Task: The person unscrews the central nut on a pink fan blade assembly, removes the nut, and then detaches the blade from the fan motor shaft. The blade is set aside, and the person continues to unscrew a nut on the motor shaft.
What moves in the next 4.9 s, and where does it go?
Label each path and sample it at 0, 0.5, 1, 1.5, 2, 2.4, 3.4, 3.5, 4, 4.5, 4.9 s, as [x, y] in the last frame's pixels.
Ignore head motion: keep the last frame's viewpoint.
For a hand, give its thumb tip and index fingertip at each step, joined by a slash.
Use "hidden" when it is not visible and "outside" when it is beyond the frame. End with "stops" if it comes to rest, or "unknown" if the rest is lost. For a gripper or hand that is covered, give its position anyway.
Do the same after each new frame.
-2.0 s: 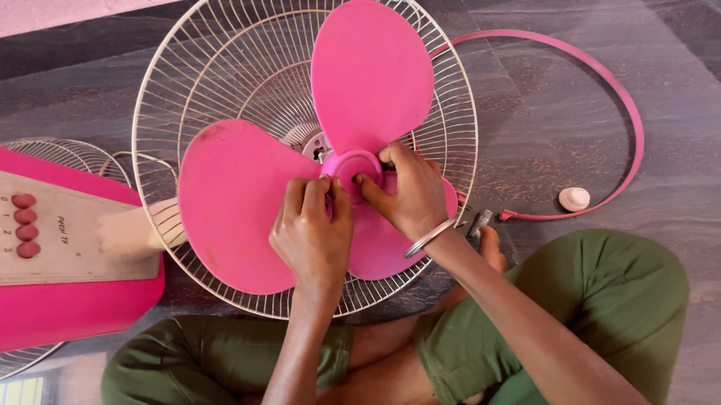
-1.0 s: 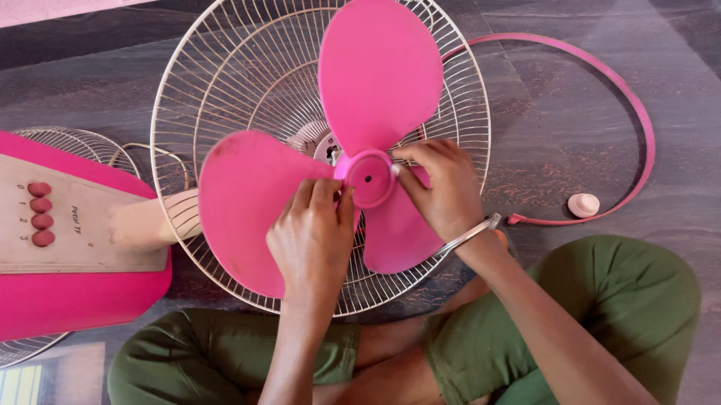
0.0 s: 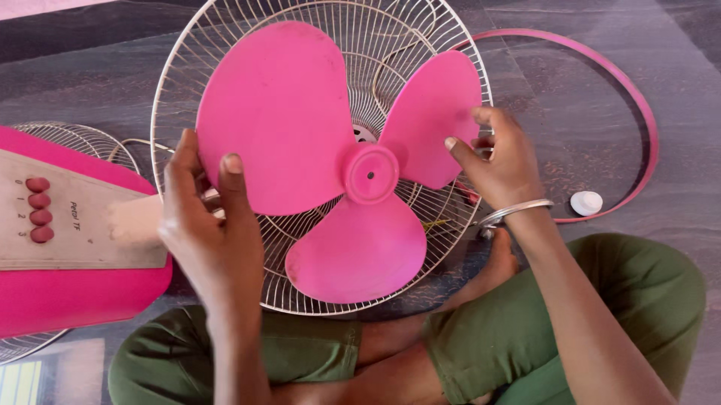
left hand: [235, 158]/[196, 136] [205, 203]/[178, 191] [296, 257]/[276, 270] [221, 189]/[173, 150] [238, 206]/[182, 164] [334, 285]/[319, 277] [217, 220]/[200, 232] [225, 231]/[208, 242] [331, 258]/[311, 231] [332, 216]/[310, 179] [340, 223]/[298, 154]
right hand: [448, 144]/[473, 110] [447, 147]/[458, 131] [455, 129]/[468, 111] [424, 153]/[433, 125] [412, 163]/[416, 141] [427, 149]/[434, 128] [394, 167]/[399, 158] [395, 165]/[398, 155] [404, 152]/[402, 141] stops

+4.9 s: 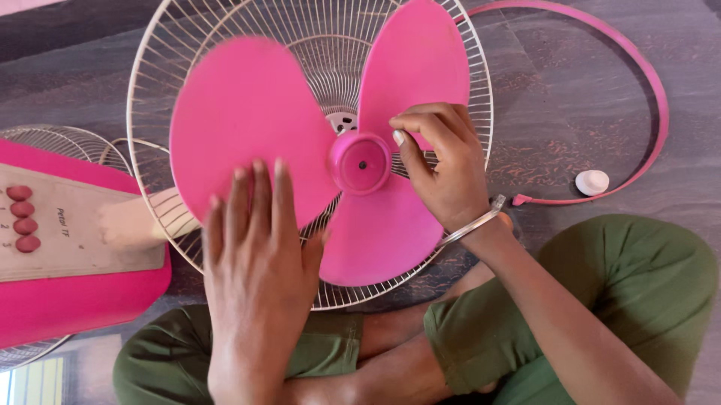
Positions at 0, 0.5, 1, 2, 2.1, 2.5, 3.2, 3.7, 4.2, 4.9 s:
left hand: [327, 217]/[276, 146] [318, 217]/[284, 162] [371, 243]/[356, 210] [322, 205]/[294, 146] [324, 201]/[292, 140] [301, 216]/[271, 199] [338, 206]/[323, 169] [328, 217]/[306, 190] [332, 203]/[311, 179] [335, 214]/[311, 182]
right hand: [399, 134]/[397, 125] [402, 131]/[398, 123] [404, 134]/[402, 122] [388, 154]/[380, 134] [387, 155]/[379, 134] [389, 151]/[383, 129] [394, 168]/[379, 140] [397, 164]/[385, 134] [400, 162]/[381, 136] [390, 166]/[378, 139]

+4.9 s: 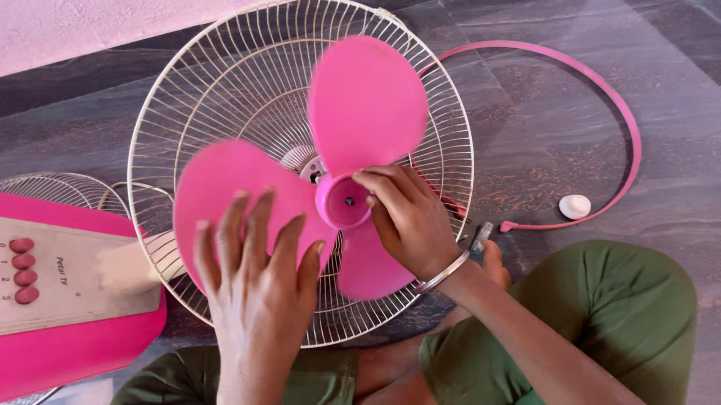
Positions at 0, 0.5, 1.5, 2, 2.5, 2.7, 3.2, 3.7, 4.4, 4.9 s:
left hand: [317, 247]/[293, 217] [319, 272]/[296, 262] [300, 246]/[279, 220] [299, 249]/[277, 219] [331, 288]/[317, 250] [322, 266]/[308, 244] [289, 251]/[256, 228] [312, 260]/[292, 239] [306, 247]/[288, 228] [294, 236]/[289, 220]
right hand: [369, 200]/[357, 175] [363, 215]/[338, 193] [383, 196]/[370, 165] [344, 237]/[309, 211] [370, 199]/[358, 165] [361, 209]/[341, 176] [371, 203]/[362, 168] [368, 206]/[359, 171] [353, 232]/[327, 205] [357, 221]/[359, 178]

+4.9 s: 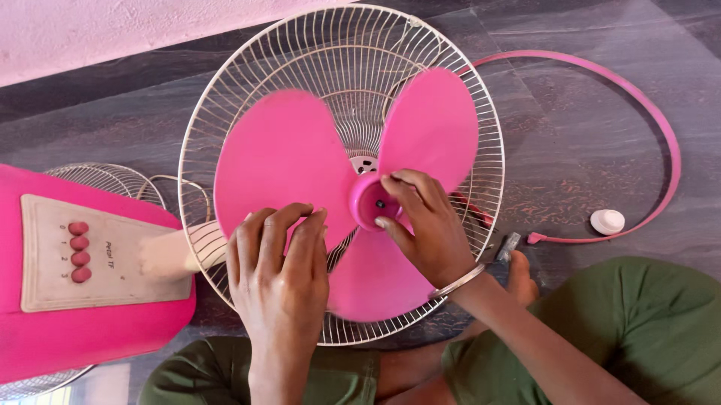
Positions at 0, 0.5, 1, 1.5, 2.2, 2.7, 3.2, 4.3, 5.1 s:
pink three-blade fan propeller: [377, 202] [371, 201] [368, 201] [369, 202] [364, 200] [364, 200] [362, 204] stops
left hand: [321, 232]/[317, 216] [326, 232]/[321, 217] [325, 231]/[320, 219] [339, 233]/[333, 218] [338, 235]/[329, 219] [339, 232]/[328, 217] [340, 233]/[327, 216] [341, 243]/[327, 217] [346, 235]/[327, 218]
right hand: [380, 220]/[383, 177] [395, 202]/[389, 172] [393, 216]/[362, 190] [379, 228]/[355, 205] [387, 205]/[367, 181] [385, 209]/[359, 176] [383, 216]/[359, 177] [395, 201]/[383, 174] [392, 207]/[396, 193]

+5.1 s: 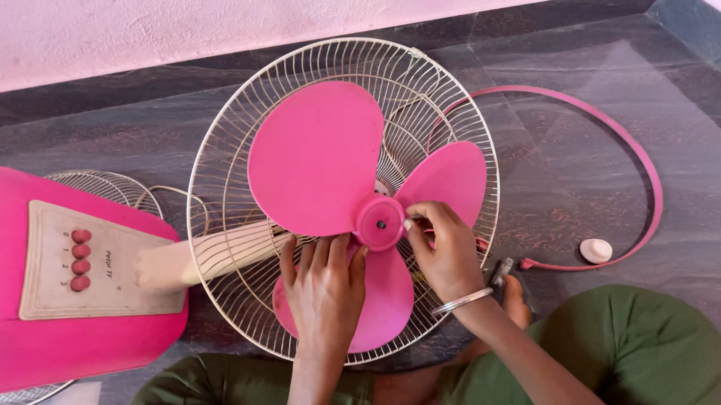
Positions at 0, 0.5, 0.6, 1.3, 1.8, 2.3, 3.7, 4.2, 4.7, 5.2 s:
pink three-blade fan propeller: [380, 223] [382, 220] [383, 220] [386, 220] [389, 220] [391, 221] [420, 223] [533, 190] [660, 128] [620, 128]
left hand: [363, 248]/[345, 231] [368, 241]/[348, 240] [372, 242]/[353, 240] [376, 242]/[356, 235] [380, 245]/[360, 240] [382, 245]/[361, 239] [409, 245]/[390, 241] [505, 209]/[485, 221] [624, 147]/[595, 166] [598, 151]/[572, 160]
right hand: [407, 223]/[411, 210] [405, 229]/[404, 225] [401, 232]/[401, 226] [398, 230]/[402, 232] [394, 225]/[410, 229] [397, 224]/[411, 225] [438, 242]/[439, 237] [538, 214]/[543, 202] [653, 157]/[657, 148] [622, 151]/[629, 151]

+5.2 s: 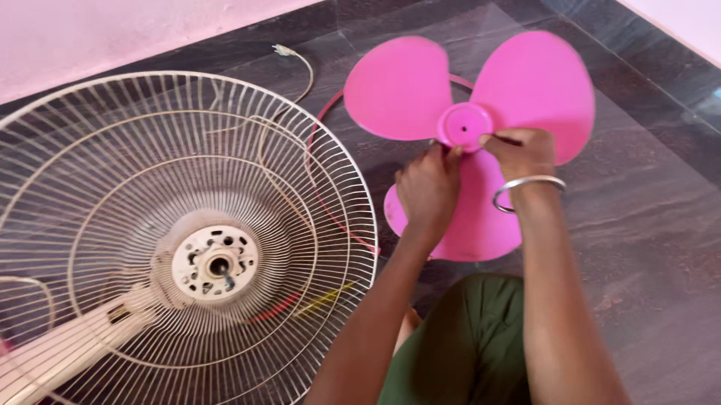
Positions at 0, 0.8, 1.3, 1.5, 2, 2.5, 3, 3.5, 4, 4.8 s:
pink three-blade fan propeller: [464, 128] [428, 167] [416, 171] [412, 172] [408, 170] [379, 209] stops
left hand: [459, 148]/[441, 159] [432, 197]/[409, 181] [416, 201]/[397, 182] [413, 201]/[395, 184] [415, 197]/[404, 187] [391, 241]/[378, 226] [275, 331]/[262, 314] [293, 323]/[294, 313] [347, 358]/[330, 335] [326, 356]/[325, 347]
right hand: [482, 142]/[490, 140] [441, 173]/[452, 169] [433, 188]/[441, 180] [431, 190]/[439, 178] [438, 178]/[440, 173] [387, 196]/[387, 191] [295, 284]/[295, 274] [333, 284]/[321, 282] [389, 230]/[388, 226] [384, 270]/[385, 266]

